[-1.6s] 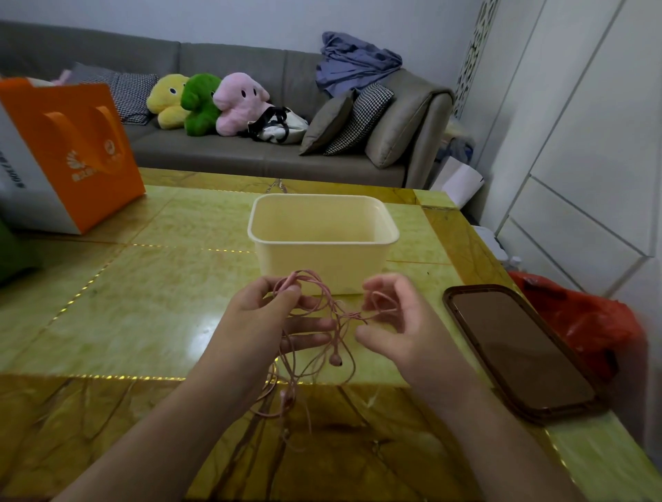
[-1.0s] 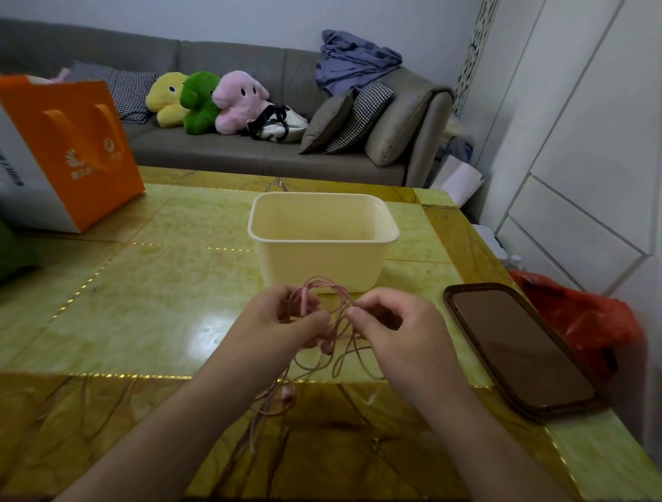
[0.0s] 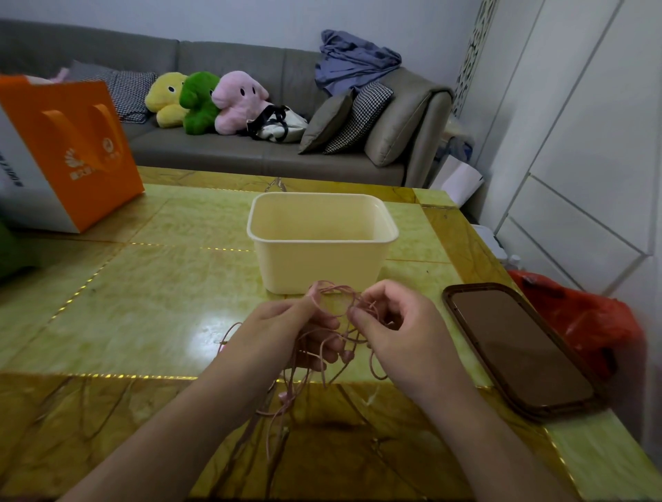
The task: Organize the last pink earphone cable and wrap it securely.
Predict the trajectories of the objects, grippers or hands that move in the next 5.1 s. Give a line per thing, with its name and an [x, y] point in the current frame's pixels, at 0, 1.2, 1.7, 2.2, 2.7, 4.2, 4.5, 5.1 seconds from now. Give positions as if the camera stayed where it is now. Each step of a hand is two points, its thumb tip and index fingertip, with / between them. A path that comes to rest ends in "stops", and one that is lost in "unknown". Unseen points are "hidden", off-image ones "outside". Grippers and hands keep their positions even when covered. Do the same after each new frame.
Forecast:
pink earphone cable: [326, 340] [337, 325] [331, 335] [326, 327] [331, 336] [345, 357] [340, 359] [331, 341]
left hand: [316, 290]/[334, 328] [341, 318]/[341, 335] [324, 295]/[340, 343] [296, 282]/[306, 322] [303, 291]/[319, 329] [317, 311]/[334, 310] [337, 324]/[337, 335] [304, 323]/[315, 321]
right hand: [353, 310]/[362, 318] [361, 302]/[371, 300] [349, 313]/[347, 317] [392, 296]/[391, 304] [374, 312]/[379, 332] [352, 314]/[360, 322] [362, 300]/[365, 306] [388, 323]/[360, 297]

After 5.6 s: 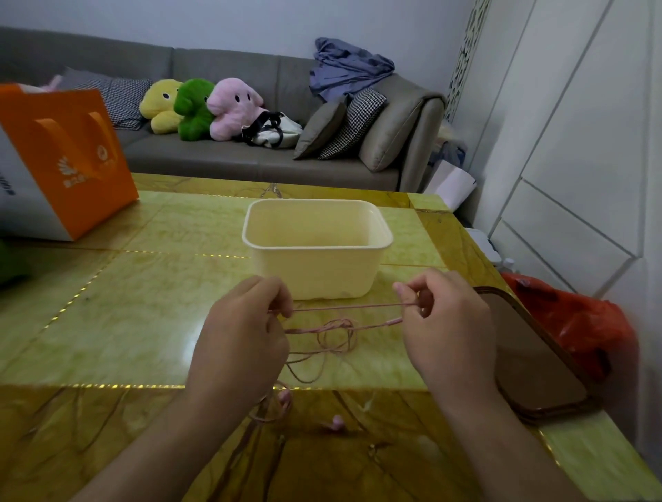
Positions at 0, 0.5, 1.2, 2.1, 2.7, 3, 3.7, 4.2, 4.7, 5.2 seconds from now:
pink earphone cable: [323, 333] [294, 341] [283, 351] [307, 361] [285, 346] [283, 345] [271, 355] [271, 356] [323, 359] [327, 362]
left hand: [257, 326]/[286, 317] [258, 272]/[264, 274] [219, 254]/[219, 280] [290, 288]/[294, 306] [200, 272]/[208, 276] [201, 258]/[204, 268] [233, 255]/[236, 270] [221, 251]/[225, 258] [339, 332]/[326, 334] [334, 337]/[315, 334]
right hand: [399, 283]/[408, 299] [405, 270]/[417, 296] [450, 274]/[448, 293] [423, 267]/[410, 288] [513, 268]/[513, 291] [481, 290]/[471, 305] [338, 331]/[329, 318] [332, 330]/[325, 333] [332, 316]/[329, 329] [329, 313]/[330, 327]

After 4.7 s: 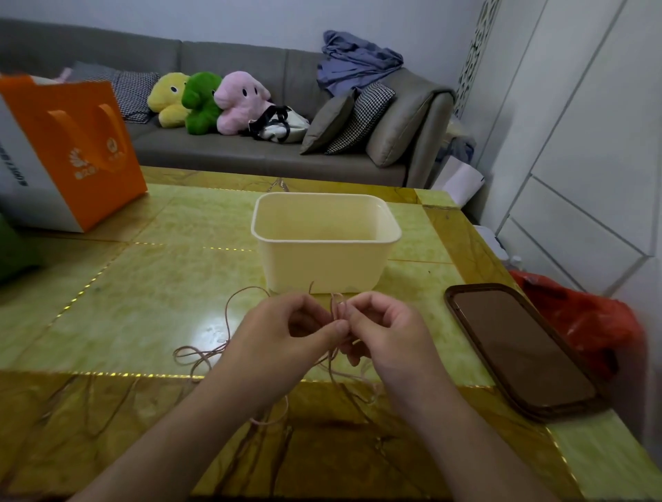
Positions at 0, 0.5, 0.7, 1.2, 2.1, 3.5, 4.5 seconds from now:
pink earphone cable: [331, 352] [335, 355] [328, 358] [321, 355] [301, 338] [306, 354] [267, 348]
left hand: [348, 325]/[335, 327] [342, 330]/[323, 327] [328, 319]/[332, 323] [311, 312]/[313, 323] [208, 312]/[250, 275] [263, 317]/[277, 320] [250, 250]/[245, 277]
right hand: [340, 309]/[337, 322] [338, 306]/[338, 320] [345, 309]/[332, 321] [410, 286]/[410, 292] [500, 239]/[478, 276] [391, 285]/[377, 287] [408, 317]/[413, 289]

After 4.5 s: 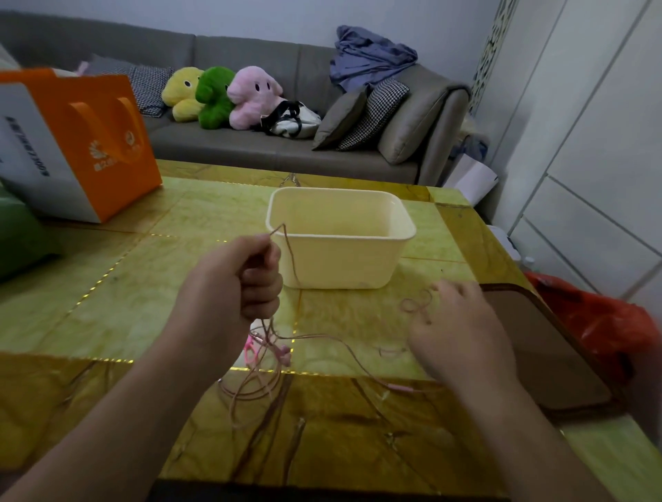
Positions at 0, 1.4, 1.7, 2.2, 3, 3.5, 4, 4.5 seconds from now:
pink earphone cable: [284, 340] [325, 367] [363, 383] [380, 369] [406, 354] [345, 357] [383, 351] [360, 379]
left hand: [268, 242]/[264, 269] [336, 297]/[344, 318] [319, 292]/[313, 327] [318, 286]/[326, 307] [295, 267]/[289, 298] [326, 290]/[333, 313] [317, 306]/[333, 311] [285, 265]/[297, 288]
right hand: [423, 314]/[428, 286] [350, 328]/[338, 270] [446, 258]/[429, 284] [426, 308]/[433, 254] [513, 267]/[500, 276] [351, 320]/[341, 281] [427, 267]/[406, 285] [381, 303]/[384, 308]

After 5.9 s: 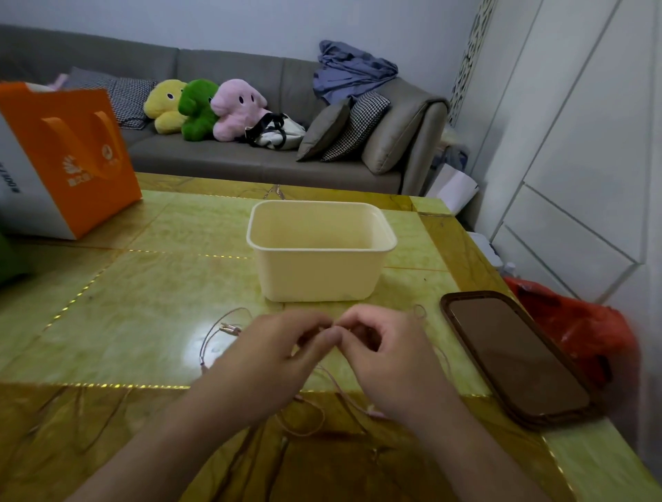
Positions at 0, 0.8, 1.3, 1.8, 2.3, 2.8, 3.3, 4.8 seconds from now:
pink earphone cable: [326, 373] [303, 370] [320, 373] [302, 368] [304, 368] [284, 370] [286, 371] [318, 375]
left hand: [336, 331]/[339, 340] [274, 293]/[281, 314] [328, 327]/[321, 360] [233, 286]/[245, 308] [317, 326]/[308, 351] [210, 265]/[199, 301] [256, 292]/[265, 273] [331, 330]/[335, 344]
right hand: [331, 328]/[334, 342] [355, 323]/[357, 327] [329, 337]/[335, 346] [387, 301]/[379, 321] [335, 344]/[338, 345] [379, 324]/[381, 332] [350, 332]/[348, 337] [334, 341]/[342, 350]

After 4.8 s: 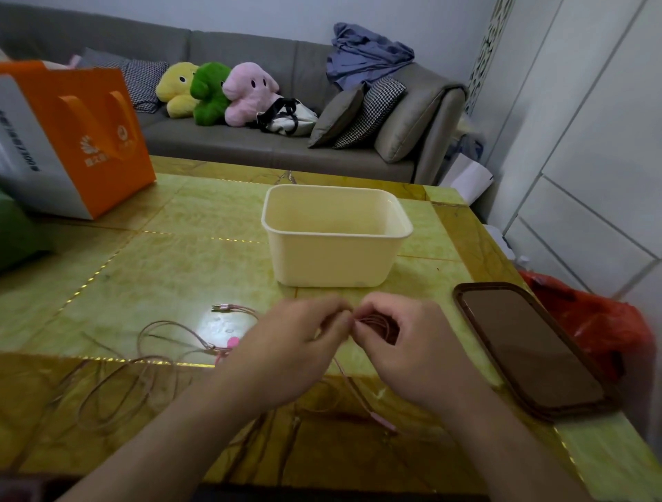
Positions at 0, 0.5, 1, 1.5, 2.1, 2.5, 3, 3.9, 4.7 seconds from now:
pink earphone cable: [333, 357] [295, 361] [294, 362] [300, 361] [297, 361] [300, 364] [294, 362] [313, 349] [337, 357]
left hand: [348, 313]/[351, 327] [274, 271]/[286, 290] [269, 285]/[277, 262] [277, 272]/[279, 296] [269, 258]/[281, 270] [270, 251]/[284, 260] [222, 243]/[239, 251] [285, 250]/[300, 261] [249, 320]/[263, 298]
right hand: [349, 325]/[357, 333] [401, 293]/[400, 323] [379, 316]/[383, 332] [410, 286]/[412, 319] [437, 295]/[440, 294] [355, 323]/[343, 329] [370, 338]/[368, 333] [426, 319]/[440, 292] [444, 323]/[464, 341]

